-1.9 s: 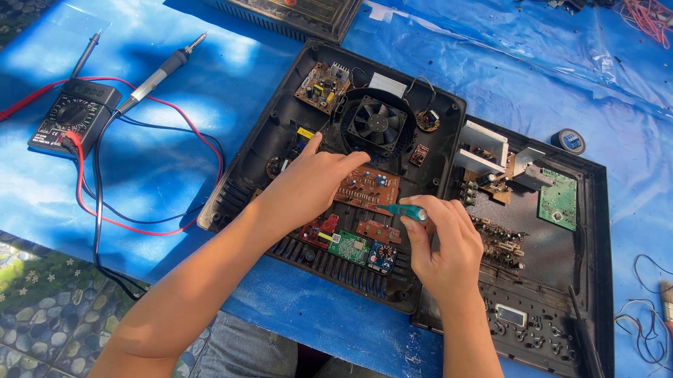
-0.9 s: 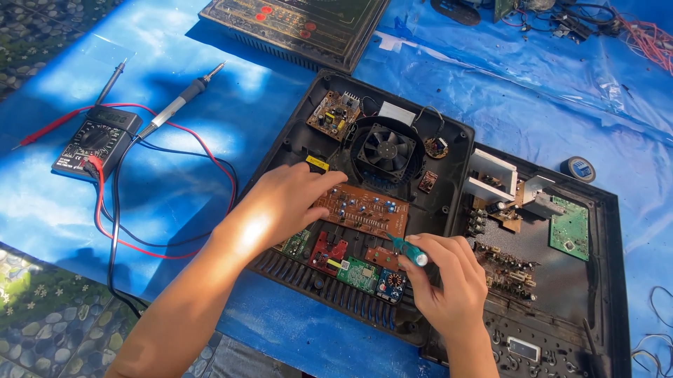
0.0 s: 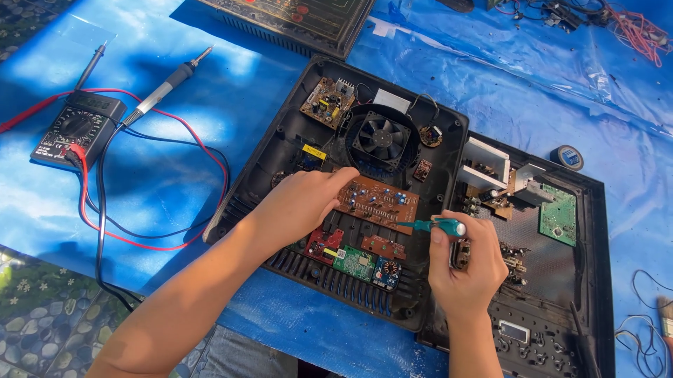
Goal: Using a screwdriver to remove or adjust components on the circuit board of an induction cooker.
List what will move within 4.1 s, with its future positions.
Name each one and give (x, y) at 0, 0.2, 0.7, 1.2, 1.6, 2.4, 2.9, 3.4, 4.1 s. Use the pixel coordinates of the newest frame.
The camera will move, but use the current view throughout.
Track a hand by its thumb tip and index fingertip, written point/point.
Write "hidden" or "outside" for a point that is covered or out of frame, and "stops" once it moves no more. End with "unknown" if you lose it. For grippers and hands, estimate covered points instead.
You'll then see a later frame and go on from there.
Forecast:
teal-handled screwdriver: (434, 226) (434, 232) (440, 226) (436, 226) (426, 225) (422, 220) (420, 220) (422, 219) (423, 226)
left hand: (332, 202)/(353, 178) (332, 200)/(352, 184) (331, 197)/(353, 189) (333, 203)/(352, 193) (331, 200)/(351, 199) stops
right hand: (439, 230)/(444, 218) (439, 232)/(444, 220) (443, 230)/(452, 216) (438, 230)/(449, 217) (426, 229)/(436, 218) (417, 225)/(437, 209) (417, 222)/(427, 207) (415, 222)/(424, 211) (415, 228)/(426, 210)

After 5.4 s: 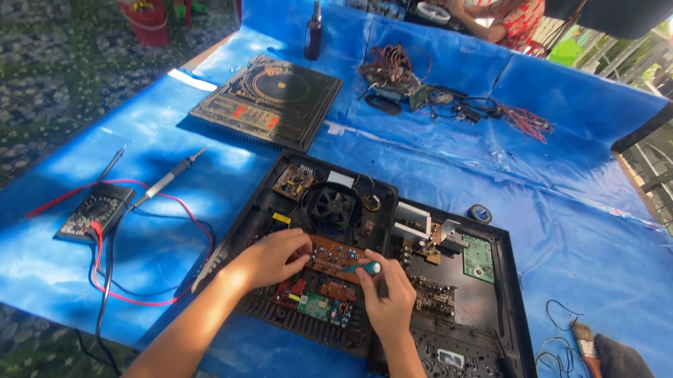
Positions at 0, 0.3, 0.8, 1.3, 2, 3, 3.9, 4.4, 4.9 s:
teal-handled screwdriver: (364, 268) (368, 273) (373, 267) (373, 269) (378, 264) (384, 263) (382, 264) (380, 264) (376, 265)
left hand: (309, 258)/(306, 259) (312, 257)/(314, 253) (335, 261)/(342, 244) (332, 243)/(337, 238) (329, 251)/(328, 247) (317, 270)/(334, 245) stops
right hand: (361, 269)/(365, 252) (368, 274)/(374, 258) (378, 272)/(384, 254) (380, 274)/(386, 257) (379, 265)/(390, 252) (387, 265)/(396, 251) (384, 266)/(393, 251) (382, 266)/(392, 252) (376, 265)/(387, 255)

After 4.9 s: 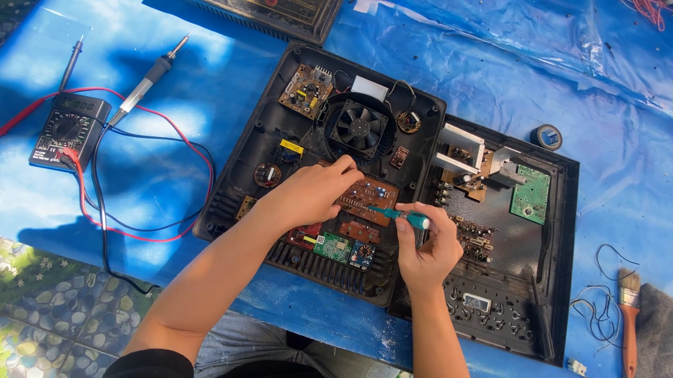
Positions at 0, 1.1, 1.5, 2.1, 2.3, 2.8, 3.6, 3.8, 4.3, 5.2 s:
right hand: (402, 216)/(417, 204) (400, 218)/(415, 206) (399, 219)/(414, 207) (399, 218)/(414, 206) (399, 217)/(414, 205) (400, 218)/(415, 206) (399, 219)/(414, 206) (398, 219)/(413, 205) (395, 218)/(408, 203) (387, 219)/(401, 206)

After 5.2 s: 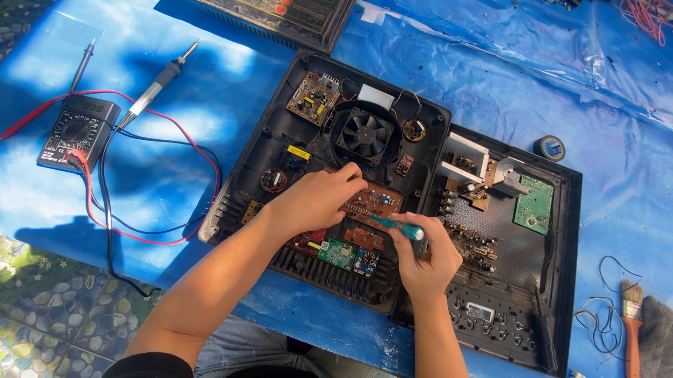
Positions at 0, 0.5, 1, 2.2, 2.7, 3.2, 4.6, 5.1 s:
right hand: (393, 227)/(407, 213) (397, 229)/(405, 209) (379, 233)/(385, 223) (386, 229)/(390, 209) (382, 233)/(397, 219) stops

